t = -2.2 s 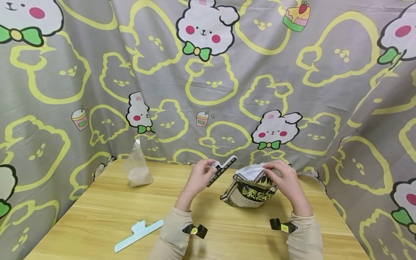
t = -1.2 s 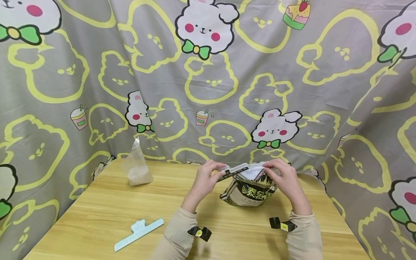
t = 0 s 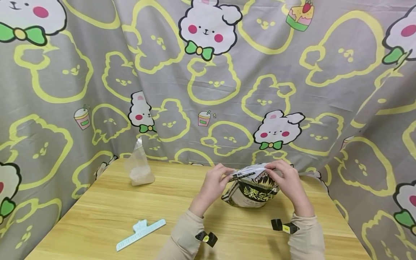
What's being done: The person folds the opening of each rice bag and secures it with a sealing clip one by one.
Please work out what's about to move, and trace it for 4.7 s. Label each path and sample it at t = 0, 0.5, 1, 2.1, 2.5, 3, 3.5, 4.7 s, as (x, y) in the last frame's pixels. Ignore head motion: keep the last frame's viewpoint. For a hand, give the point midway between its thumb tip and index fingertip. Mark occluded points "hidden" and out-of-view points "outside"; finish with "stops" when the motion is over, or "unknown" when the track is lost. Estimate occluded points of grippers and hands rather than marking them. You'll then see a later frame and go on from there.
black and white sealing clip: (242, 174) (247, 173) (249, 172) (251, 171) (251, 170) (252, 170) (253, 170) (257, 168)
left hand: (234, 175) (236, 175) (239, 175) (241, 174) (240, 174) (240, 174) (240, 173) (246, 171)

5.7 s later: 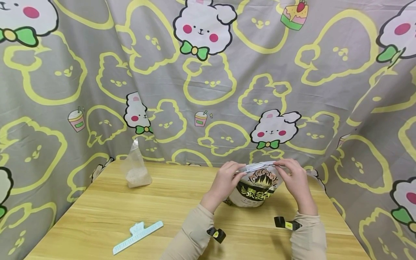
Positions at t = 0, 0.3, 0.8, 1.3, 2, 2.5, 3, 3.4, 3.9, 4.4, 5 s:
left hand: (247, 171) (250, 170) (252, 170) (253, 170) (251, 171) (241, 173) (226, 175) (214, 177) (199, 179) (182, 175) (159, 168)
right hand: (278, 166) (277, 166) (277, 167) (278, 167) (277, 166) (277, 166) (278, 164) (278, 162) (269, 162) (252, 166) (221, 179)

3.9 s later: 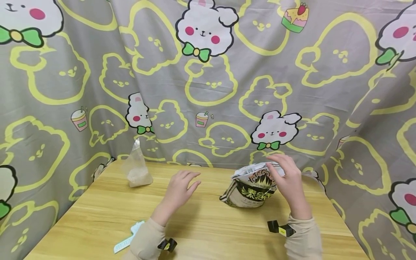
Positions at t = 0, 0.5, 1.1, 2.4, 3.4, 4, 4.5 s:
left hand: (200, 179) (183, 175) (160, 168) (120, 164) (123, 168) (123, 171) (124, 171)
right hand: (269, 162) (252, 166) (222, 178) (191, 197) (175, 188) (164, 184) (160, 178)

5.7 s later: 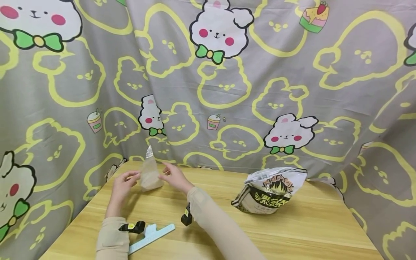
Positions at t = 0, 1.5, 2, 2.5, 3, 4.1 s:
small clear bag of rice: (150, 173) (149, 173) (152, 172) (157, 172) (167, 171) (185, 175)
left hand: (137, 174) (137, 170) (140, 168) (146, 167) (155, 167) (175, 170)
right hand: (159, 170) (153, 173) (156, 171) (162, 170) (172, 169) (191, 169)

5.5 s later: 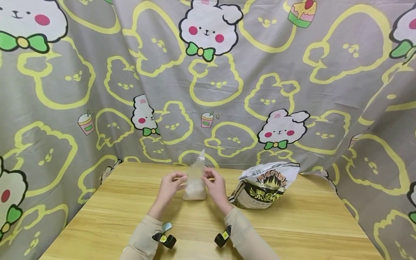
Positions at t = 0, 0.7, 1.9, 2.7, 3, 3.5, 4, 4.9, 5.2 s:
right hand: (202, 175) (205, 178) (205, 167) (197, 165) (199, 166) (200, 168) (201, 170) (205, 174) (201, 175)

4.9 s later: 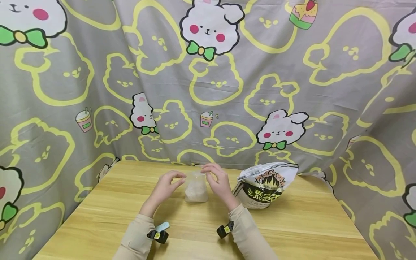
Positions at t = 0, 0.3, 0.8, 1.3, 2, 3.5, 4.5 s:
left hand: (185, 180) (185, 180) (185, 179) (185, 181) (186, 181) (200, 171) (196, 176)

